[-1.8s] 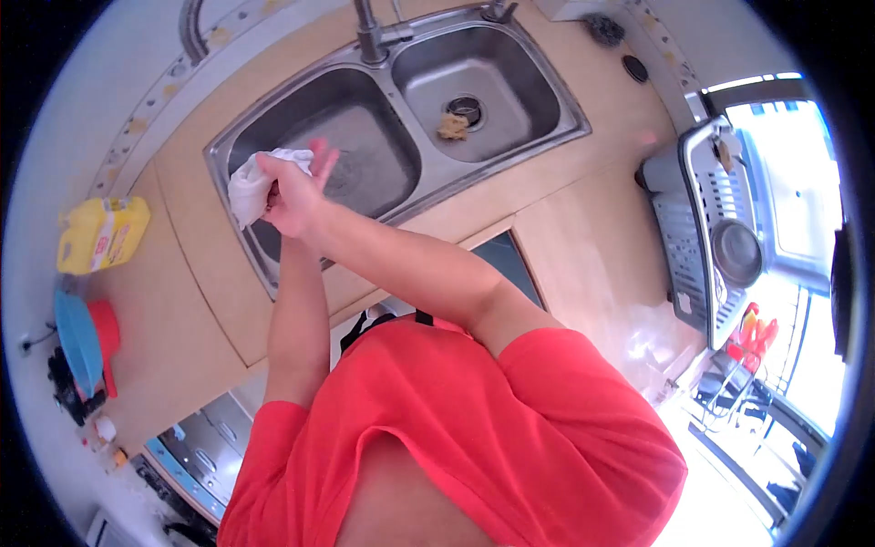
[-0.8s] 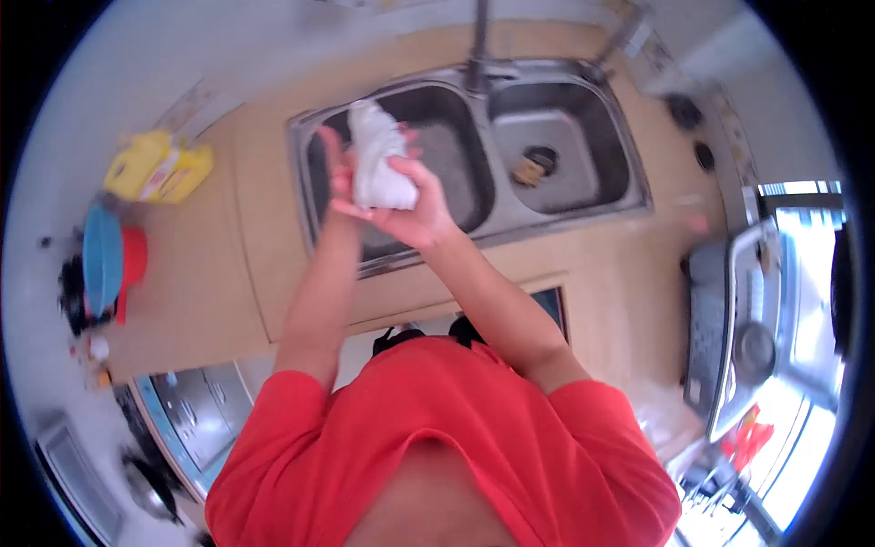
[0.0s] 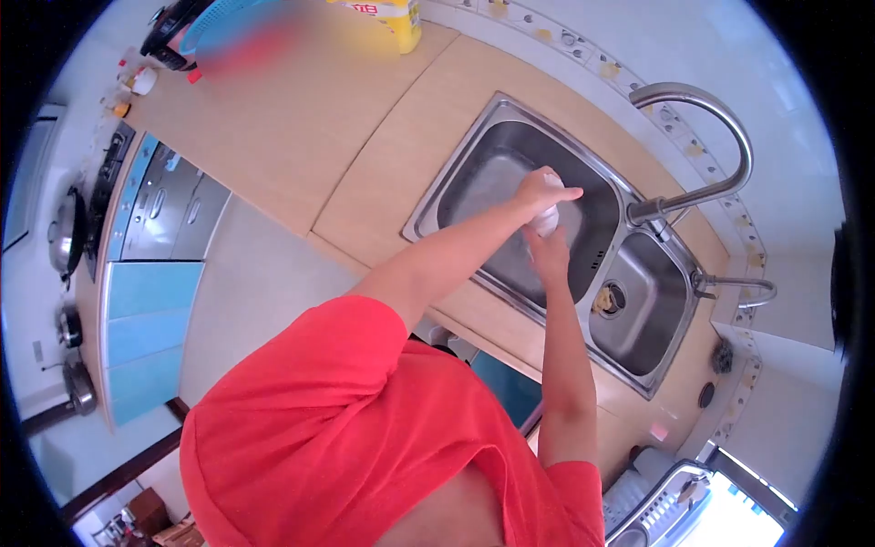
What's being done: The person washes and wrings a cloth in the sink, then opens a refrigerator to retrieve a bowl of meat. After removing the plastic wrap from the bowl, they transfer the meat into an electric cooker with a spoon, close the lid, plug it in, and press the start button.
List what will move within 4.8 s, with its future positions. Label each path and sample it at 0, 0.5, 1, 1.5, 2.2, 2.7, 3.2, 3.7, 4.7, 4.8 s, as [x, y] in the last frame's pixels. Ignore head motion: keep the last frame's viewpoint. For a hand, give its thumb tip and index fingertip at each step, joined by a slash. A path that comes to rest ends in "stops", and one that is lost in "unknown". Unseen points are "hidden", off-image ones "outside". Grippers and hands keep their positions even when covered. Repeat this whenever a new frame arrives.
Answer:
white cloth: [547, 212] [574, 218] [568, 194] [582, 201] [565, 197] [554, 195] [736, 183] [165, 271] [140, 472] [150, 477]
left hand: [573, 194]/[557, 186] [599, 187]/[587, 191] [631, 159]/[635, 171] [609, 214]/[605, 225] [556, 239]/[555, 242] [592, 193]/[571, 194] [461, 258]/[495, 222] [104, 228]/[108, 210] [156, 495]/[144, 493] [157, 500]/[146, 498]
right hand: [524, 227]/[549, 231] [603, 225]/[577, 206] [580, 189]/[572, 171] [518, 214]/[522, 214] [502, 208]/[507, 215] [508, 226]/[500, 214] [712, 211]/[710, 201] [174, 304]/[188, 252] [137, 452]/[137, 448] [151, 460]/[156, 462]

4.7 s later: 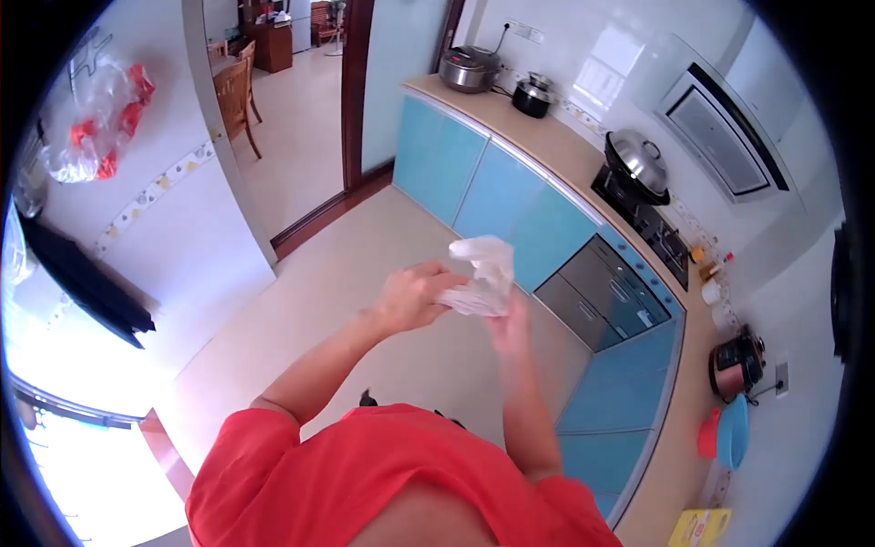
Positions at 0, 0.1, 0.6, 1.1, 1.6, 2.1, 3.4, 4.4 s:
white cloth: [481, 278] [450, 271] [390, 169] [360, 83] [281, 83] [238, 60] [160, 100] [194, 47]
left hand: [447, 307]/[464, 281] [420, 278]/[434, 253] [361, 173]/[352, 174] [346, 74]/[350, 75] [326, 64]/[320, 66] [225, 51]/[232, 52] [133, 115]/[132, 116] [174, 52]/[174, 51]
right hand: [508, 289]/[500, 277] [462, 276]/[447, 274] [424, 168]/[423, 173] [336, 40]/[335, 40] [293, 107]/[289, 107] [239, 71]/[235, 68] [165, 83]/[165, 83] [216, 21]/[216, 20]

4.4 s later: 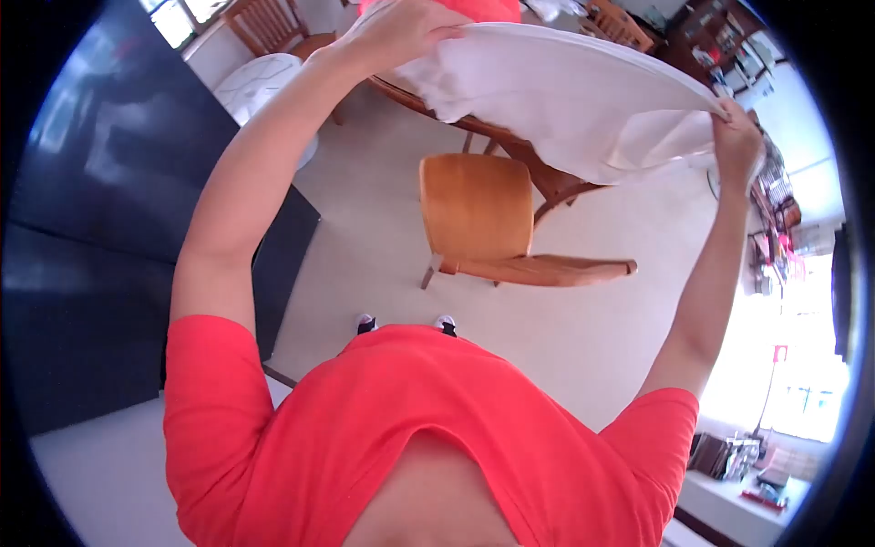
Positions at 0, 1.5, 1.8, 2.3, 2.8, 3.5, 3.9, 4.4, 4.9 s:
dark refrigerator door with green sticker: [116, 150] [116, 150] [94, 71] [80, 88] hidden hidden outside stops
right hand: [713, 103]/[715, 98] [190, 208]/[192, 226] [198, 189]/[195, 213] [202, 187]/[192, 214] [209, 190]/[200, 211] [379, 106]/[373, 110] [307, 200]/[306, 206] [120, 204]/[122, 212] [144, 222]/[152, 230]

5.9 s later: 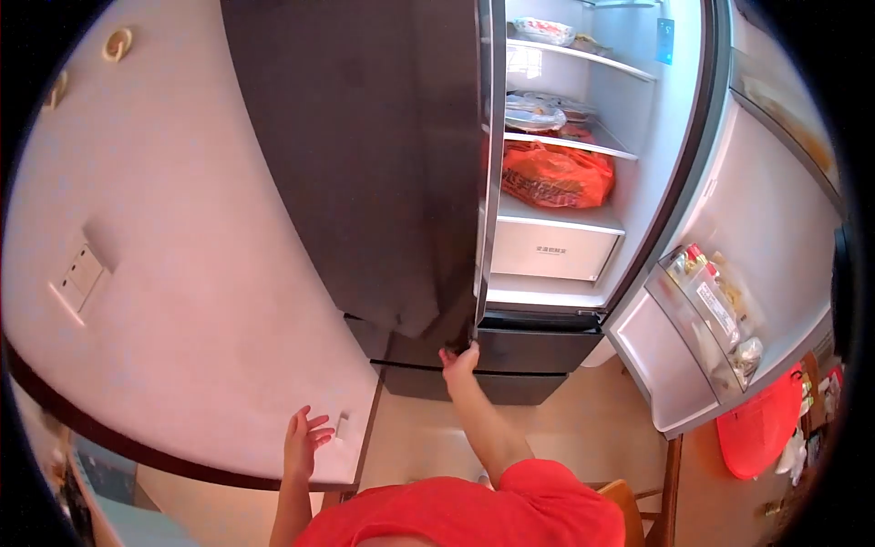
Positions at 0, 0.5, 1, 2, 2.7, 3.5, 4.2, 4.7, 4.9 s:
plain dark refrigerator door: [376, 157] [328, 189] [213, 234] [214, 263] stops
left hand: [298, 413]/[309, 408] [294, 389]/[319, 379] [270, 419]/[290, 414] [445, 233]/[442, 243] [394, 95]/[379, 85] [408, 99]/[404, 91] [411, 100]/[410, 96] [406, 98]/[403, 93] [415, 94]/[409, 84]
right hand: [473, 337]/[461, 334] [438, 421]/[432, 420] [433, 405]/[429, 406] [513, 248]/[497, 245] [600, 143]/[590, 141] [594, 121]/[586, 121] [573, 121]/[573, 113] [568, 111]/[573, 127] [562, 111]/[566, 123]

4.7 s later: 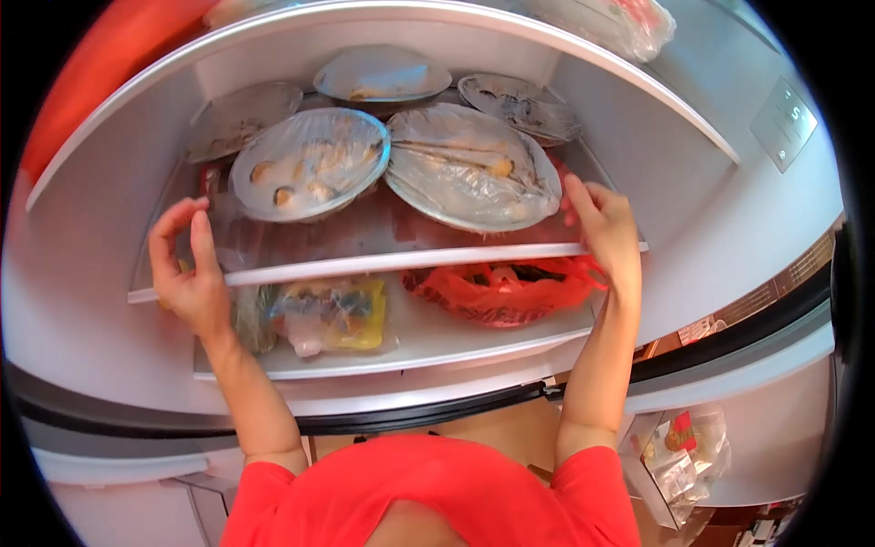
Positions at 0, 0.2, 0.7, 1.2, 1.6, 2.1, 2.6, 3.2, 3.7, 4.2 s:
plain dark refrigerator door: [130, 513] [130, 513] [130, 513] [130, 513] [130, 513] [130, 513] [167, 537] outside [264, 509] [249, 510]
metal bowl of meat: [472, 170] [471, 167] [532, 233] [518, 395] [435, 508] outside outside outside outside outside
clear plastic wrap: [473, 164] [472, 162] [536, 224] [523, 397] [434, 512] outside outside outside outside outside
left hand: [198, 217]/[186, 204] [196, 263]/[170, 238] [426, 370]/[445, 309] [440, 467]/[488, 406] outside/[403, 540] outside outside outside outside outside
right hand: [571, 182]/[568, 209] [555, 172]/[557, 199] [637, 237]/[631, 252] [603, 415]/[601, 430] [563, 519]/[529, 531] unknown

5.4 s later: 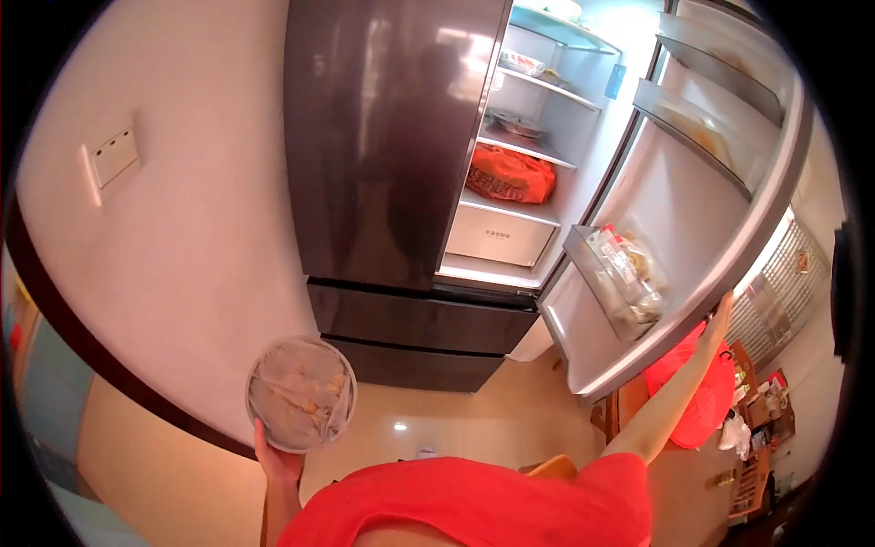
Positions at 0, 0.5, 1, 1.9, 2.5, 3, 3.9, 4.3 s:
dark refrigerator door with green sticker: [697, 205] [579, 128] [560, 106] [408, 257] hidden hidden hidden hidden
metal bowl of meat: [301, 394] [264, 452] [252, 472] [234, 504] [223, 506] [225, 506] [226, 502] [223, 497]
clear plastic wrap: [301, 391] [263, 449] [251, 471] [232, 504] [222, 505] [223, 506] [225, 498] [224, 492]
left hand: [255, 422]/[274, 402] [232, 485]/[244, 463] unknown
right hand: [728, 293]/[723, 290] [517, 166]/[563, 141] [470, 127]/[493, 108] [391, 222]/[384, 214] [240, 469]/[239, 478] [236, 471]/[235, 482] [253, 471]/[249, 478] [241, 454]/[245, 460]

